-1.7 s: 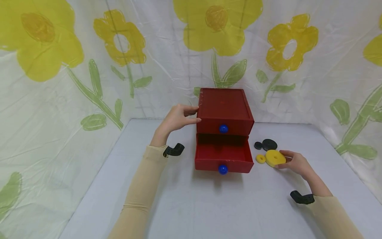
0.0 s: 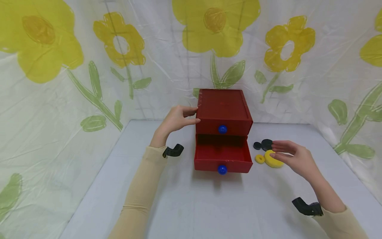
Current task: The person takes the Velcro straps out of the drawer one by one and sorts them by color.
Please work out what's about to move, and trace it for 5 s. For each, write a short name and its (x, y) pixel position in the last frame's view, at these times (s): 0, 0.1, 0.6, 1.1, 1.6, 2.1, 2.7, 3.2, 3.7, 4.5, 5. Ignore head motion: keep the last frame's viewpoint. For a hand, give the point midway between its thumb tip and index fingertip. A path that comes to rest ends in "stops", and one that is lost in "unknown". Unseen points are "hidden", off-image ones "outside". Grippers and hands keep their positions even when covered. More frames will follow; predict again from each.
red middle drawer with blue knob: (223, 158) (223, 158) (223, 158) (223, 158) (223, 158) (223, 158) (223, 158) (221, 155) (222, 149) (221, 142) (221, 141)
right hand: (270, 150) (267, 150) (249, 158) (233, 168) (226, 175) (221, 178) (220, 176) (218, 171) (218, 161) (217, 150) (218, 148)

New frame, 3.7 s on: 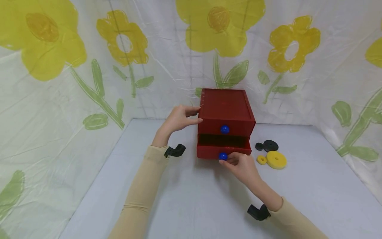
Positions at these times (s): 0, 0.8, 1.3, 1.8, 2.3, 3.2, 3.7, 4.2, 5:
red middle drawer with blue knob: (224, 149) (223, 143) stops
right hand: (220, 162) (219, 151) (220, 148) (220, 148) (222, 148) (221, 158) (218, 162) (218, 161) (218, 165)

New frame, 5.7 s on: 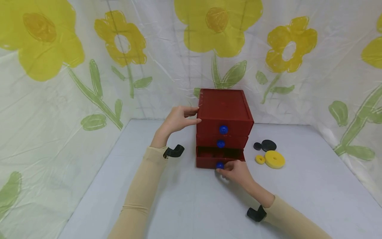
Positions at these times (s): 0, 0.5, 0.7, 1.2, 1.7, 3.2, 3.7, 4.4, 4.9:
red bottom drawer with blue knob: (220, 159) (221, 163) (221, 164) (221, 166) hidden (221, 170) stops
right hand: (218, 172) (218, 177) (218, 180) (218, 183) unknown

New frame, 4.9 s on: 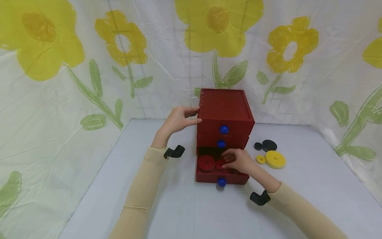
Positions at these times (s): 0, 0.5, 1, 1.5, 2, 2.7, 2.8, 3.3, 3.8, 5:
small red Velcro roll: (221, 165) (221, 165) (220, 165) (220, 165) (222, 165) (228, 161) (230, 161) (239, 160) (252, 160) (266, 171)
right hand: (221, 161) (217, 163) (217, 165) (217, 166) (219, 166) (226, 162) (227, 162) (236, 160) (248, 160) (262, 171)

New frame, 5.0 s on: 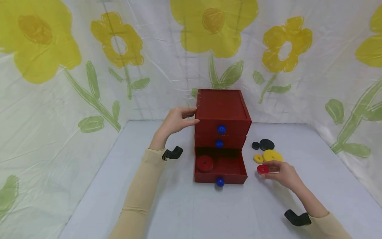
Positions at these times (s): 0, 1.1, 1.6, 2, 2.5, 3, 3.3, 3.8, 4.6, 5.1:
right hand: (260, 170) (260, 176) (260, 175) (260, 169) (248, 160) (232, 160) (222, 161) (212, 161) (204, 162) (202, 163)

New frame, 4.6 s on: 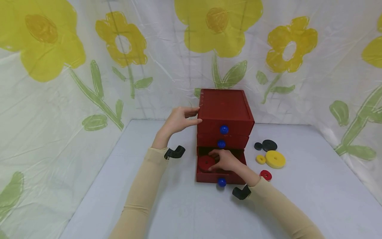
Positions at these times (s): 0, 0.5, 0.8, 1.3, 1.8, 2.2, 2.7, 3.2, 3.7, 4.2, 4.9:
large red Velcro roll: (207, 163) (207, 163) (207, 163) (207, 163) (210, 163) (215, 162) (225, 161) (234, 160) (249, 159) (261, 160) (275, 168)
right hand: (206, 162) (204, 163) (204, 164) (204, 163) (208, 162) (213, 163) (222, 161) (233, 159) (247, 158) (258, 160) (274, 169)

